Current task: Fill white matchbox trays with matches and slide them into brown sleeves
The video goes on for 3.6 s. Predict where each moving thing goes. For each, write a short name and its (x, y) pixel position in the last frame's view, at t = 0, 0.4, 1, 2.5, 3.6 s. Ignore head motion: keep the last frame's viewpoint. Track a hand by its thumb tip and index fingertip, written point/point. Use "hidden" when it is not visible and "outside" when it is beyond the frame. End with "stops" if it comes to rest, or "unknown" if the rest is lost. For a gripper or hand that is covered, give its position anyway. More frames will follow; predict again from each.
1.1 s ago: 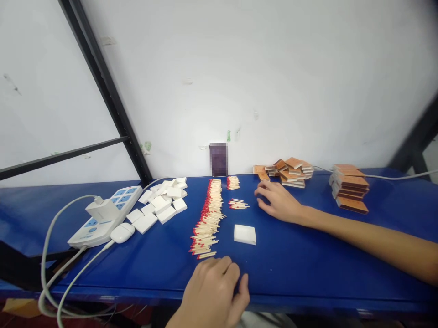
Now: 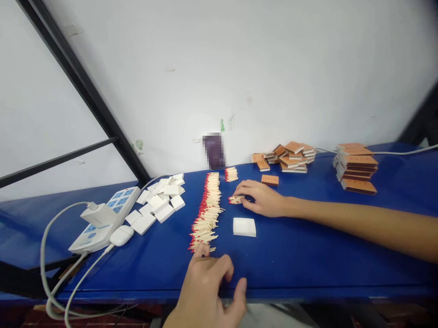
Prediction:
white matchbox tray: (244, 227) (244, 227) (242, 238) (246, 262) (249, 260)
left hand: (232, 279)/(229, 291) (240, 270)/(244, 252) (244, 272)/(251, 249) (243, 276)/(251, 265) (243, 276)/(249, 252)
right hand: (242, 200)/(234, 199) (244, 202)/(244, 203) (243, 202)/(242, 203) (241, 205)/(242, 207) (244, 206)/(245, 208)

